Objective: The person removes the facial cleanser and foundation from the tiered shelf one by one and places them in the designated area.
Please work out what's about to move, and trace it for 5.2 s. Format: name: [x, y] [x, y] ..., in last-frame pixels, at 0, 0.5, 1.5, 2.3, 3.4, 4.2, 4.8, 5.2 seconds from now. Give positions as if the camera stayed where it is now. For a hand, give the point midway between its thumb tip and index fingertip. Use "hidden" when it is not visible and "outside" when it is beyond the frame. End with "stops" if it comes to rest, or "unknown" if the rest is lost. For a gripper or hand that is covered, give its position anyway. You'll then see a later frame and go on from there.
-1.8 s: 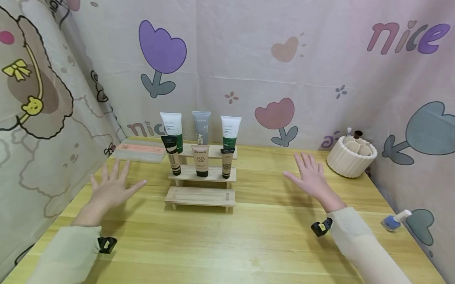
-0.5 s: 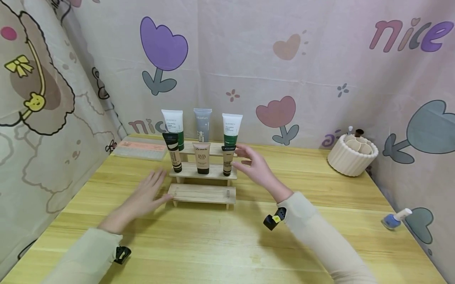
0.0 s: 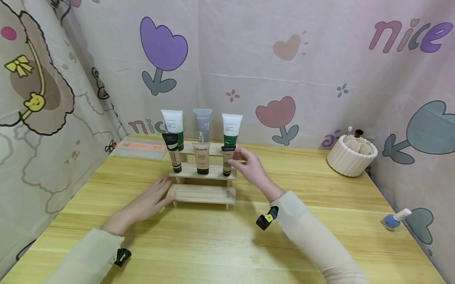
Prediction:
small tan foundation tube: [227, 161] [229, 161] [265, 157] [260, 170] [259, 172] stops
right hand: [225, 158] [226, 159] [264, 155] [256, 166] [255, 168] [254, 152] [218, 154] [202, 157]

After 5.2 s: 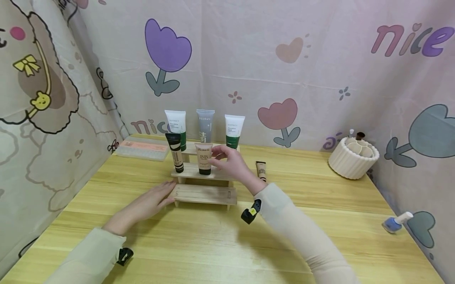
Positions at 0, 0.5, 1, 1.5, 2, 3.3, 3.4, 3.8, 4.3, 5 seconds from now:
pink BB cream tube: [204, 159] [204, 158] [212, 161] [248, 161] [276, 164] [283, 174] [282, 174] [283, 175] stops
right hand: [204, 157] [201, 159] [211, 159] [247, 160] [276, 162] [282, 171] [282, 171] [283, 172] [285, 171] [253, 153]

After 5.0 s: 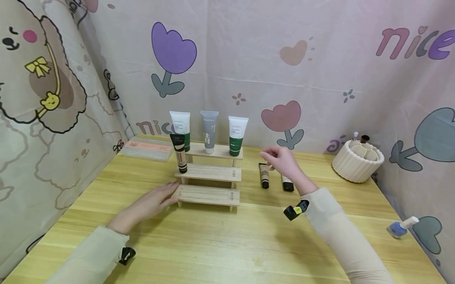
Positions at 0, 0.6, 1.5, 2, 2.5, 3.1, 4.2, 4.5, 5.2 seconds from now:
black and beige foundation tube: [180, 154] [180, 154] [180, 154] [191, 155] [238, 156] [291, 160] [316, 179] stops
right hand: [256, 154] [196, 156] [174, 154] [185, 154] [234, 155] [289, 158] [313, 174] stops

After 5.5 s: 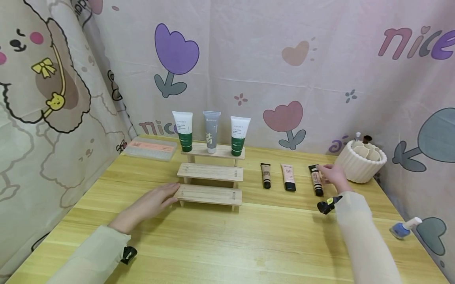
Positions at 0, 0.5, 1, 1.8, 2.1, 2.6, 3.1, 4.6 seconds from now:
white and green cleanser tube: [239, 136] [239, 136] [239, 136] [238, 136] [239, 137] [252, 151] [266, 185] [269, 217]
right hand: [316, 167] [287, 144] [250, 134] [238, 134] [239, 134] [253, 148] [267, 181] [270, 208]

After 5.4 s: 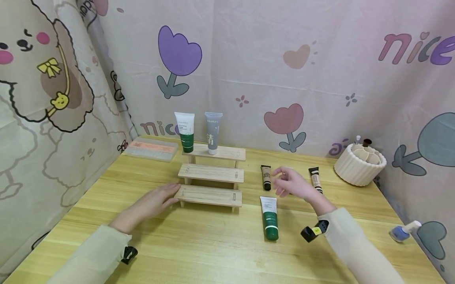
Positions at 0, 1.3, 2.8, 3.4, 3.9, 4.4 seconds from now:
gray-blue cleanser tube: [213, 133] [213, 133] [228, 140] [269, 169] [288, 203] [294, 218]
right hand: [268, 179] [211, 130] [226, 136] [270, 163] [287, 194] [290, 207]

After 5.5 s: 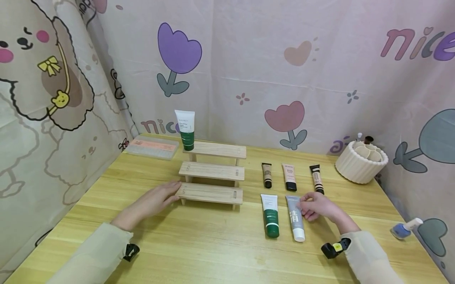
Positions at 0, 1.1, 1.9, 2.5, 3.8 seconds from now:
white and green cleanser tube: [187, 130] [187, 130] [187, 130] [186, 130] [217, 142]
right hand: [296, 206] [244, 150] [198, 123] [187, 117] [220, 129]

